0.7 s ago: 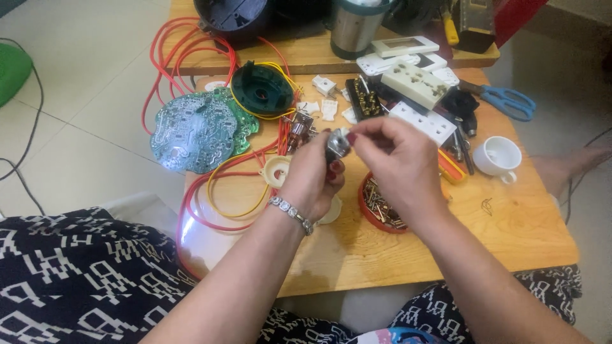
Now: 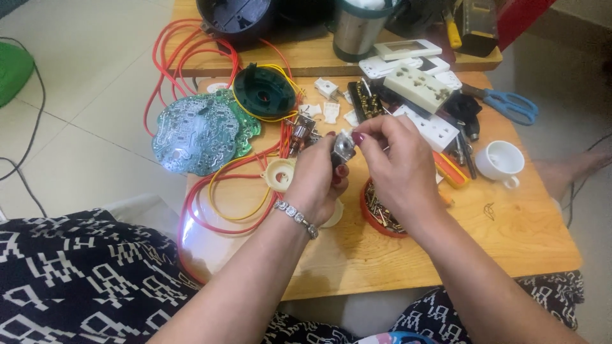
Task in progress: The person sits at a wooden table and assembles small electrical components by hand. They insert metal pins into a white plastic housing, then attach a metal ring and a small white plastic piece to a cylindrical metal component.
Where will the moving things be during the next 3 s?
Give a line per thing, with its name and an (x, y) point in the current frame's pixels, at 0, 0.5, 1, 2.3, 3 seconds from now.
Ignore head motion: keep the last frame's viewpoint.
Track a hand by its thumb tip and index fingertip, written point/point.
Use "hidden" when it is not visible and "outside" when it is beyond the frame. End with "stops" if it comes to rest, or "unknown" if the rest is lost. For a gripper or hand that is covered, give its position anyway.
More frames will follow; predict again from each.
cylindrical metal component: (342, 148) (338, 158) (335, 158) (338, 155) (326, 150)
small white piece: (348, 136) (330, 141) (328, 148) (338, 146) (329, 163)
left hand: (335, 135)/(336, 144) (332, 141)/(343, 148) (327, 142)/(336, 150) (322, 145)/(338, 153) (311, 143)/(328, 151)
right hand: (364, 138)/(357, 135) (346, 141)/(340, 138) (345, 150)/(335, 148) (352, 149)/(349, 143) (343, 165)/(337, 160)

